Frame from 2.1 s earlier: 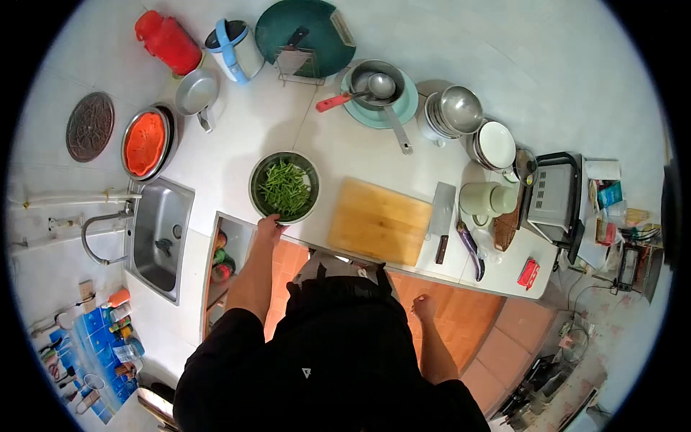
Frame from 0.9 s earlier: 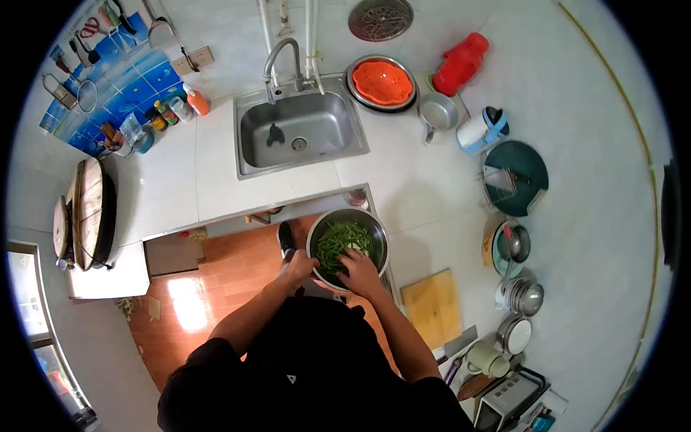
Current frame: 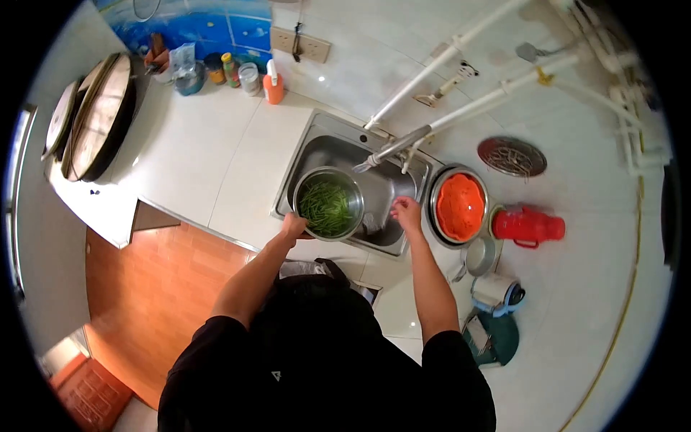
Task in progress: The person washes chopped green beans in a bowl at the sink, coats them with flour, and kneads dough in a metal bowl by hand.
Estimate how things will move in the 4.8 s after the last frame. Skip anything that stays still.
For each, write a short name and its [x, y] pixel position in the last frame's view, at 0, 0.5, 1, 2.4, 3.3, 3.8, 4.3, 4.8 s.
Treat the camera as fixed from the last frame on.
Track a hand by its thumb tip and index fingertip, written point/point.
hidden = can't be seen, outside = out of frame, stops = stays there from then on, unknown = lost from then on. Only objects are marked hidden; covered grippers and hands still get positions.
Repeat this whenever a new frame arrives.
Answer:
metal bowl: [328, 204] [339, 182] [349, 175] [352, 188] stops
chopped green beans: [325, 205] [337, 186] [347, 179] [343, 190] [344, 195] [347, 186] [357, 186] [352, 188]
metal faucet handle: [397, 154] [405, 168] [404, 162] [405, 151] stops
left hand: [307, 221]/[309, 219] [321, 200]/[323, 201] [329, 189]/[330, 190] [329, 199]/[331, 199] [328, 205]/[330, 205] [333, 199]/[336, 199] [328, 203]/[332, 203] [328, 204]/[332, 203]
right hand: [396, 203]/[395, 201] [397, 173]/[399, 173] [401, 168]/[401, 171] [353, 199]/[357, 183] [356, 202]/[358, 186] [352, 191]/[368, 176] [347, 196]/[347, 179] [342, 209]/[340, 188]

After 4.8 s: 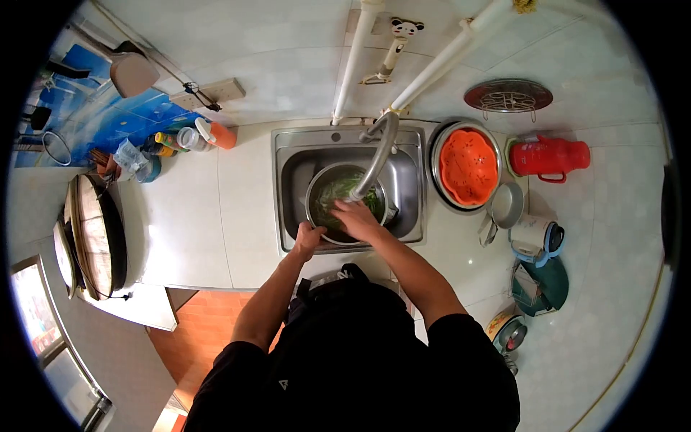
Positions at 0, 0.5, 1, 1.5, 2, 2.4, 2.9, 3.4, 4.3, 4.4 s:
right hand: [342, 227]/[331, 208] [344, 220]/[343, 202] [331, 220]/[332, 193] [341, 224]/[331, 206] [346, 215]/[346, 196] [338, 211]/[337, 185] [338, 208]/[338, 183] [355, 211]/[347, 199] [376, 155]/[382, 155] [375, 159]/[382, 157]

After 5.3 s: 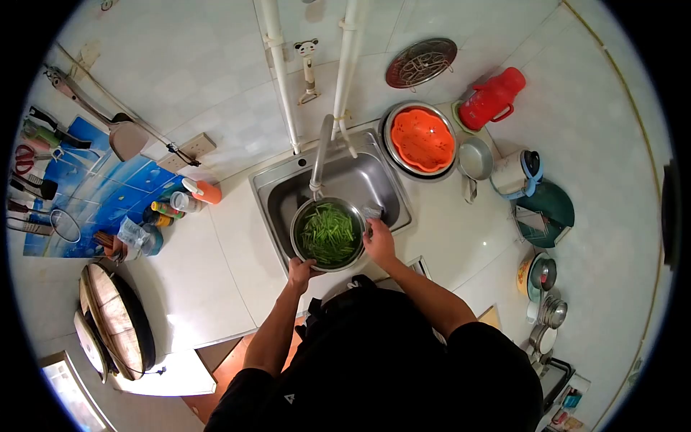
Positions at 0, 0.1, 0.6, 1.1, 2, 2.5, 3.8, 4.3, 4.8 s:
metal bowl: [328, 234] [329, 237] [345, 255] [393, 292] [477, 361] [488, 353] stops
chopped green beans: [327, 235] [328, 238] [335, 252] [391, 292] [477, 363] [488, 353] stops
left hand: [314, 260]/[319, 260] [315, 263]/[320, 263] [324, 282]/[329, 278] [365, 313]/[367, 311] [462, 366]/[463, 359] [480, 351]/[479, 349] [464, 384]/[460, 384] [468, 391]/[465, 392] [455, 381]/[453, 383]
right hand: [364, 234]/[369, 221] [354, 240]/[357, 223] [350, 266]/[348, 253] [405, 304]/[405, 297] [460, 414]/[461, 412] outside outside outside outside

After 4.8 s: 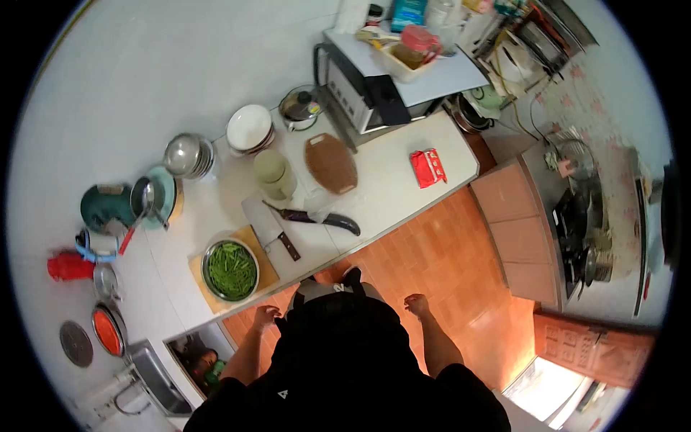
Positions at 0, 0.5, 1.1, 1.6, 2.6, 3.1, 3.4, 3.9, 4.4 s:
left hand: [276, 308]/[280, 309] [271, 320]/[276, 320] [264, 317]/[269, 318] [264, 316]/[268, 318] [237, 274]/[233, 264] [229, 275]/[219, 266] [239, 277]/[227, 260] [228, 274]/[221, 264] [231, 288]/[219, 271]
right hand: [406, 299]/[405, 301] [399, 293]/[398, 293] [393, 296]/[390, 297] [395, 294]/[394, 295] [401, 300]/[399, 301] [378, 278]/[378, 279] [355, 272]/[355, 271] [357, 275]/[357, 276] [277, 273]/[276, 265]

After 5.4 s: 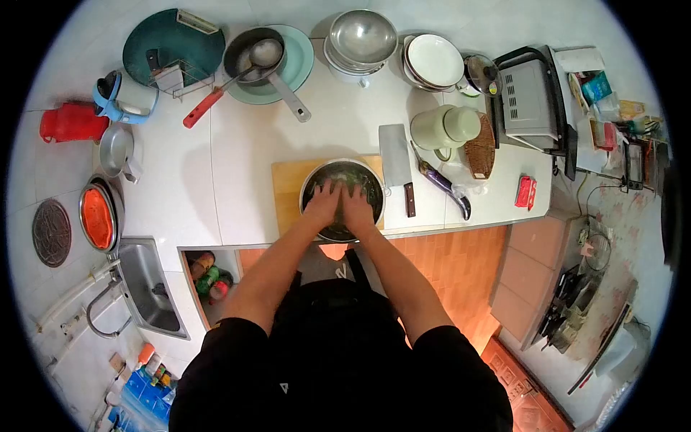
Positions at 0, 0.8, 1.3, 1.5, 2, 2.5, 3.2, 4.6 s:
left hand: [327, 216]/[339, 182] [332, 206]/[324, 187] [332, 223]/[337, 187] [339, 219]/[336, 185] [327, 182]/[336, 178] [328, 191]/[340, 194] [337, 221]/[350, 179] [336, 212]/[334, 194]
right hand: [346, 211]/[347, 184] [348, 206]/[346, 186] [342, 223]/[342, 188] [344, 209]/[344, 185] [329, 206]/[338, 186] [334, 202]/[337, 189] [344, 225]/[348, 184] [356, 213]/[355, 203]

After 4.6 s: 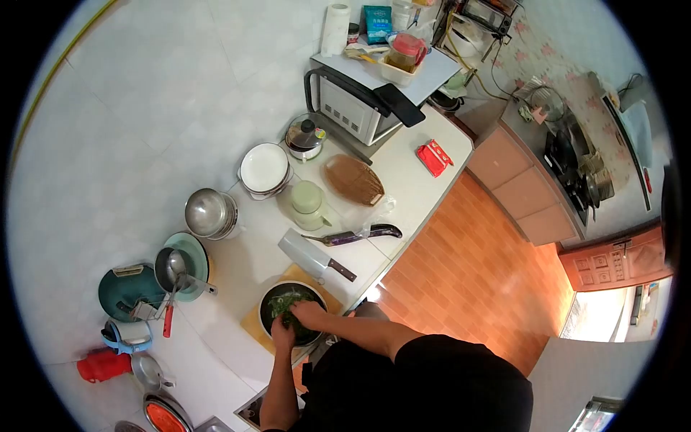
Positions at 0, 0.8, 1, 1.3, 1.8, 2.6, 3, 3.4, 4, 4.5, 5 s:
left hand: [291, 325]/[281, 314] [294, 332]/[289, 323] [295, 333]/[289, 326] [302, 338]/[296, 329] [307, 327]/[306, 329] [329, 311]/[321, 319] [327, 307]/[318, 314] [322, 312]/[315, 317] [324, 309]/[317, 314] [317, 315]/[307, 318] [307, 322]/[302, 323]
right hand: [300, 316]/[294, 310] [303, 320]/[300, 315] [306, 320]/[302, 315] [313, 321]/[311, 319] [315, 313]/[313, 313] [325, 310]/[322, 304] [318, 299]/[312, 299] stops

